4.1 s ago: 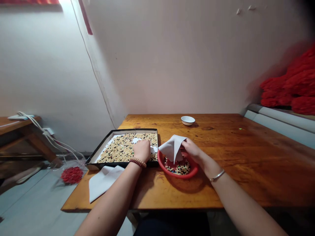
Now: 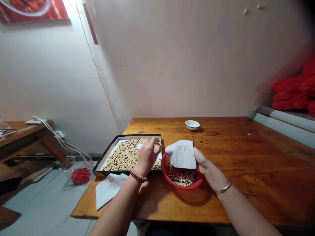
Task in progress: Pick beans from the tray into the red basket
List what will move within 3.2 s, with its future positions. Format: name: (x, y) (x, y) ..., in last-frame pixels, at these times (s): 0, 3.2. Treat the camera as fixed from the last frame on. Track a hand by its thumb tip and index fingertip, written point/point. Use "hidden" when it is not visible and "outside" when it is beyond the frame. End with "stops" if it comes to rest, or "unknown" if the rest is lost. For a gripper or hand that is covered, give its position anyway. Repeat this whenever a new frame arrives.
left hand: (159, 147)/(159, 145) (176, 162)/(169, 157)

